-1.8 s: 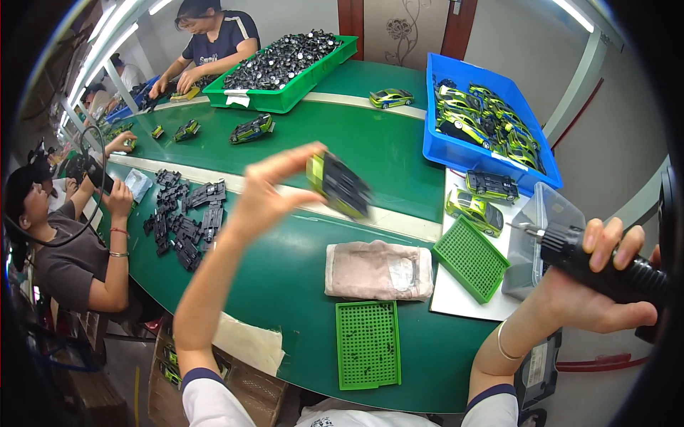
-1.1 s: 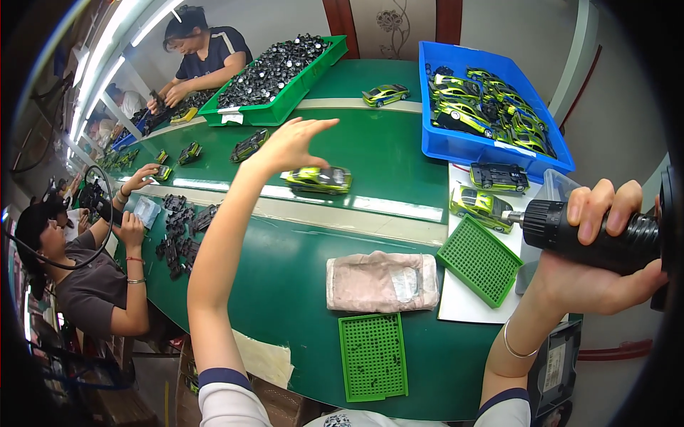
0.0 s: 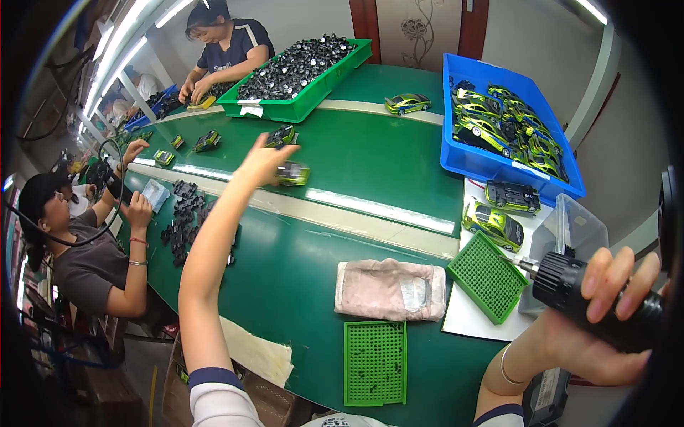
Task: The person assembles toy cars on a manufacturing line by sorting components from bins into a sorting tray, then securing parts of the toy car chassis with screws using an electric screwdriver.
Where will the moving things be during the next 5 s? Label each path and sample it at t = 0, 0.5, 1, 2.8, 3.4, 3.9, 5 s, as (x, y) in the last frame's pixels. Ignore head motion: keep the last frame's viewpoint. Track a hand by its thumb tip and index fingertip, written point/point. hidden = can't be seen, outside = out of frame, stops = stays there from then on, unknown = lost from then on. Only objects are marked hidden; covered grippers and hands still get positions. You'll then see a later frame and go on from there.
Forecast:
lime-green and black toy car: (289, 174) (258, 172) (228, 379) hidden hidden hidden hidden
black electric screwdriver: (593, 299) (616, 335) hidden outside stops
green perforated screw tray: (375, 363) (375, 363) (375, 363) (513, 399) (543, 383) (545, 376) (550, 384)
gray screw shaker box: (546, 395) (546, 395) (546, 395) (546, 395) (547, 343) (542, 345) (548, 384)
left hand: (275, 186)/(299, 148) (233, 233)/(239, 114) (225, 373)/(213, 374) (534, 365)/(538, 362) (546, 356)/(546, 336) (552, 349)/(550, 335) (535, 295)/(527, 290)

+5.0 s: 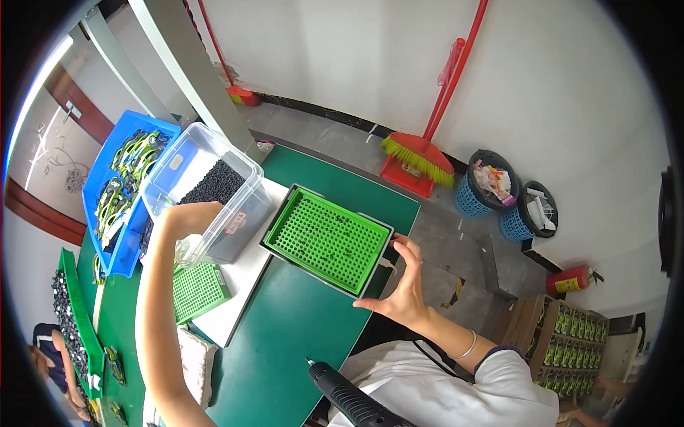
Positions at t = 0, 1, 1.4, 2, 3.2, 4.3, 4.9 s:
handful of small black screws: hidden (189, 185) (329, 222) (338, 240) (329, 234) (342, 238) (346, 239)
left hand: (236, 227)/(239, 227) (167, 132)/(165, 166) (311, 169)/(315, 208) (370, 277)/(342, 224) (243, 225)/(239, 229) (309, 179)/(314, 220) (374, 284)/(343, 226)
right hand: (352, 303)/(397, 241) (412, 228)/(399, 197) (401, 205)/(355, 195) (397, 204)/(353, 201) unknown

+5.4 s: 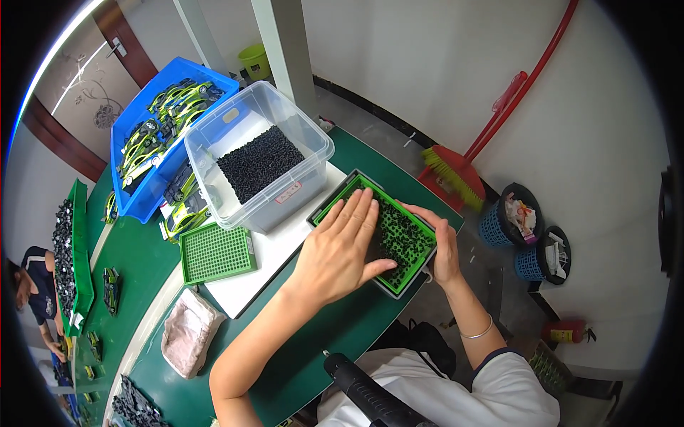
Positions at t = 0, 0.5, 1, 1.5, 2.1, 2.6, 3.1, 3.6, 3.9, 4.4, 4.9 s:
lime-green and black toy car: (111, 290) (111, 290) (111, 290) (111, 290) (111, 290) (111, 290) (111, 290) (111, 290) (123, 267) (173, 334) (185, 330)
green perforated screw tray: (376, 234) (376, 233) (377, 234) (379, 232) (401, 216) (401, 214) (397, 213) (399, 216) (404, 220) stops
green perforated screw tray: (217, 252) (217, 252) (217, 252) (217, 252) (221, 252) (205, 257) (245, 376) (238, 371) stops
gray screw shaker box: (374, 237) (374, 237) (374, 237) (376, 237) (388, 231) (388, 229) (385, 229) (386, 230) (391, 235) stops
handful of small black screws: (389, 237) (388, 238) (387, 238) (382, 233) (365, 254) stops
left hand: (398, 272)/(379, 206) (390, 292)/(381, 230) (384, 294)/(379, 227) (386, 298)/(382, 237) (229, 281)/(211, 221) (214, 289)/(188, 220) (267, 394)/(223, 353) (158, 318)/(137, 309) (134, 279)/(117, 274) (192, 348)/(169, 340) (208, 347)/(174, 329)
right hand: (446, 216)/(404, 206) (449, 215)/(404, 206) (451, 216)/(404, 207) (453, 216)/(409, 208) (462, 212)/(436, 190) (460, 238)/(457, 199) (402, 275)/(453, 227) (408, 275)/(453, 229) (409, 281)/(451, 234) stops

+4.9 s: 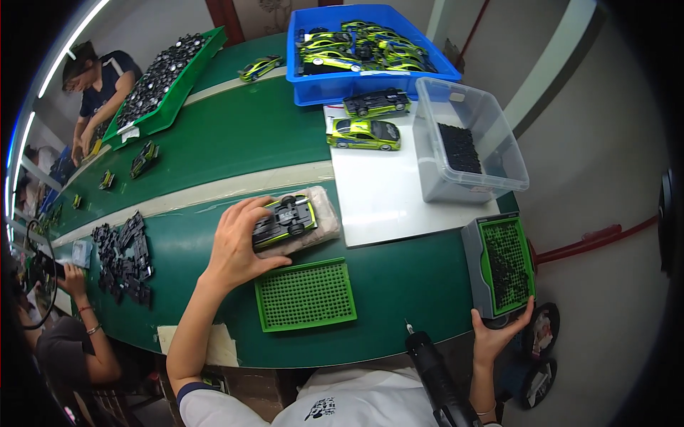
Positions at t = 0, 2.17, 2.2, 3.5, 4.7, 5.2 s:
green perforated screw tray: (507, 264) (500, 262) (500, 263) (488, 279) (500, 271) (488, 277)
gray screw shaker box: (492, 269) (489, 271) (489, 272) (484, 280) (490, 278) (485, 279)
handful of small black screws: (506, 272) (507, 251) (508, 252) (527, 261) (519, 250) (528, 256)
left hand: (279, 253)/(266, 214) (467, 258)/(476, 205) (469, 258)/(478, 206) (500, 320)/(513, 258) (475, 285)/(493, 232) (488, 291)/(509, 239)
right hand: (476, 310)/(531, 297) (474, 319)/(536, 291) (474, 320)/(537, 292) (453, 324)/(520, 309) (472, 324)/(530, 302) (456, 322)/(523, 307)

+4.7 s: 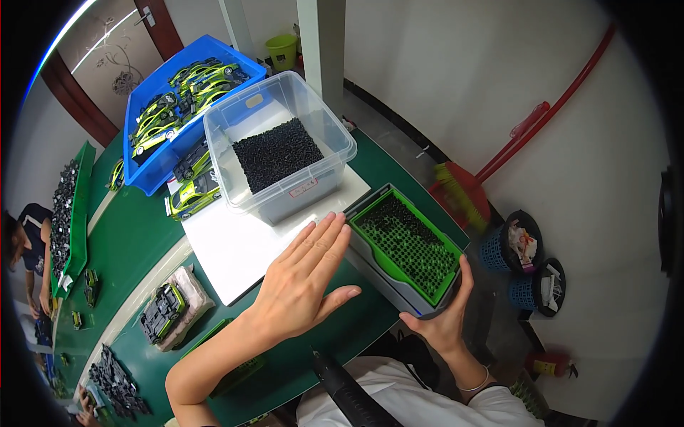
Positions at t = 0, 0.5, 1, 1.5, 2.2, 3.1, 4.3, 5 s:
green perforated screw tray: (406, 244) (394, 258) (389, 257) (390, 257) (401, 244) (388, 259) stops
gray screw shaker box: (398, 258) (393, 262) (388, 260) (389, 259) (394, 260) (387, 263) stops
handful of small black screws: (399, 225) (398, 236) (385, 229) (387, 235) (399, 240) (391, 268) (387, 244) (384, 244)
left hand: (358, 291)/(347, 226) (385, 284)/(383, 216) (411, 333)/(417, 253) (419, 336)/(423, 257) (336, 211)/(334, 204) (328, 229)/(325, 200) (387, 298)/(375, 229) (422, 323)/(416, 247)
right hand: (399, 316)/(464, 258) (386, 316)/(454, 271) (383, 314)/(444, 280) (385, 314)/(442, 278) (396, 317)/(458, 260) (383, 323)/(457, 275) (380, 328)/(447, 276) (427, 304)/(460, 264)

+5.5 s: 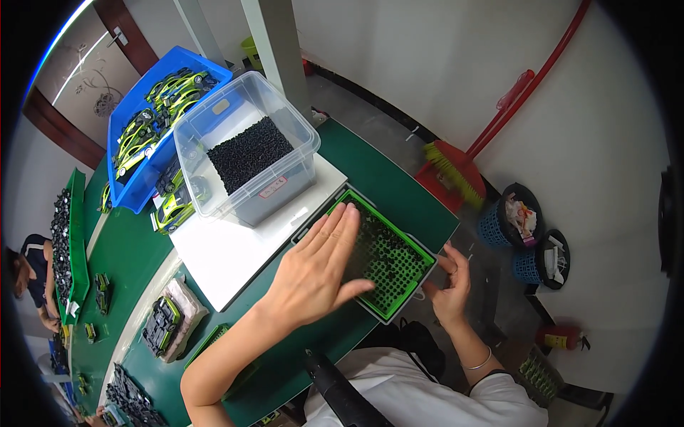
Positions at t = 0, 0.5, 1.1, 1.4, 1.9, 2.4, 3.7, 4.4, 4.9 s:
green perforated screw tray: (370, 254) (369, 251) (364, 248) (370, 252) (370, 247) (385, 238) (197, 135) (186, 152) (183, 265)
gray screw shaker box: (368, 257) (366, 254) (360, 253) (367, 256) (349, 272) stops
handful of small black screws: (374, 243) (381, 248) (341, 215) (349, 216) (351, 213) (342, 198) hidden hidden hidden
left hand: (374, 287)/(353, 211) (324, 251)/(301, 194) (279, 220)/(295, 210) (317, 227)/(308, 203) (323, 212)/(321, 211) (319, 211)/(324, 180) (167, 98)/(169, 109) (156, 145)/(150, 146) (161, 240)/(160, 240)
right hand: (413, 279)/(442, 247) (416, 280)/(453, 252) (417, 277)/(454, 242) (418, 276)/(450, 249) (372, 317)/(433, 233) (400, 324)/(484, 211) (205, 170)/(218, 99) (205, 179)/(194, 97) (210, 308)/(156, 248)

